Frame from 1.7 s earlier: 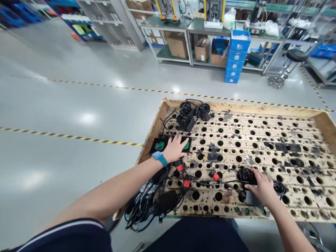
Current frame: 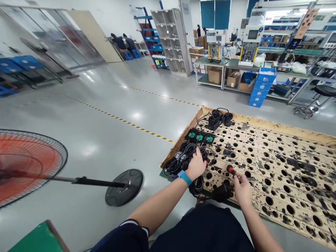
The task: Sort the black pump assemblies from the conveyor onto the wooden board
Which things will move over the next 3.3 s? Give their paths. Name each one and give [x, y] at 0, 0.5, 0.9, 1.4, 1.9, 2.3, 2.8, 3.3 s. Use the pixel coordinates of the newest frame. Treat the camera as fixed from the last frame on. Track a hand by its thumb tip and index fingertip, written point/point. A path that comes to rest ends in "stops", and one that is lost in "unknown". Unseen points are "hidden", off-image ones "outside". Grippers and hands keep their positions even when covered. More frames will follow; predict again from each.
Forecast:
black power adapter with coiled cable: [210, 188] [214, 181] [207, 174] [197, 172] [204, 172] [204, 171] [200, 172] [198, 176]
left hand: [204, 161]/[196, 148] [203, 161]/[199, 150] [202, 159]/[198, 148] [203, 164]/[200, 151] [209, 147]/[213, 138] [204, 147]/[214, 137] [201, 147]/[212, 137] [220, 174]/[222, 163]
right hand: [236, 176]/[235, 176] [253, 182]/[255, 179] [237, 172]/[239, 169] [222, 164]/[224, 158] [219, 181]/[227, 173] [215, 184]/[222, 175] [206, 184]/[215, 172] [203, 185]/[213, 173]

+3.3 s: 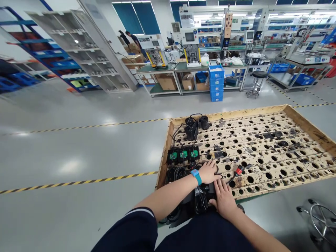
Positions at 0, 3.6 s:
left hand: [222, 177]/[218, 166] outside
right hand: [210, 199]/[214, 180] outside

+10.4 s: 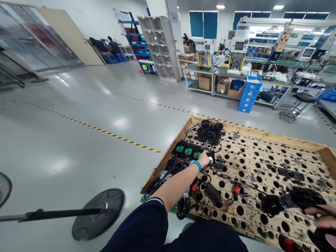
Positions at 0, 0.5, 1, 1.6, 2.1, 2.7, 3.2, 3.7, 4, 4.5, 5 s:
black pump with wired control box: [211, 158] [208, 157] [209, 155] [211, 136] [211, 134] [212, 134] [210, 134] [213, 134] [213, 135] [211, 135] [210, 134]
left hand: [208, 157]/[209, 151] [204, 154]/[207, 150] [214, 161]/[207, 148] [214, 162]/[208, 149] [213, 163]/[210, 147] [217, 166]/[213, 148] [212, 157]/[212, 148] [212, 156]/[213, 148] [213, 154]/[213, 148] [210, 148]/[211, 148] unknown

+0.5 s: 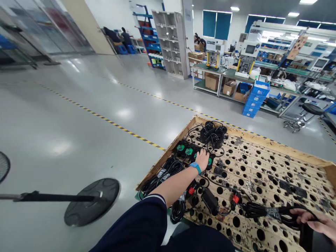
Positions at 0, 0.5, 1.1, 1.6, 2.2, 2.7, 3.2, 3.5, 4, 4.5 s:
black pump with wired control box: [209, 161] [209, 160] [214, 140] [214, 138] [215, 138] [213, 138] [216, 139] [216, 139] [214, 139] [213, 138]
left hand: [205, 158]/[208, 154] [214, 167]/[208, 152] [214, 167]/[209, 153] [213, 168]/[211, 151] [216, 172]/[214, 153] [213, 162]/[213, 152] [212, 160]/[215, 152] [213, 158]/[214, 153] [212, 152]/[212, 153] unknown

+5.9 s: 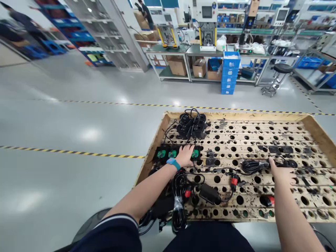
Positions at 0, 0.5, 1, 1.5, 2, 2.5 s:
black power adapter with coiled cable: [268, 165] [266, 165] [252, 169] [199, 190] [200, 198] [197, 203]
left hand: [192, 165]/[195, 146] [209, 169]/[211, 157] [201, 180]/[202, 184] [191, 181]/[195, 173] [204, 210]/[205, 177] [212, 186]/[213, 180]
right hand: [270, 159]/[294, 170] [268, 160]/[286, 166] [247, 157]/[249, 146] [199, 175]/[207, 165] [213, 199]/[217, 183] [242, 209]/[231, 197]

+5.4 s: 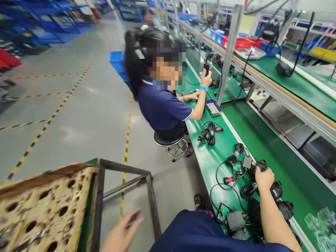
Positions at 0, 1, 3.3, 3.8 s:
black pump with wired control box: [259, 170] [248, 167] hidden hidden
right hand: [257, 168]/[266, 169] [241, 169]/[255, 168] unknown

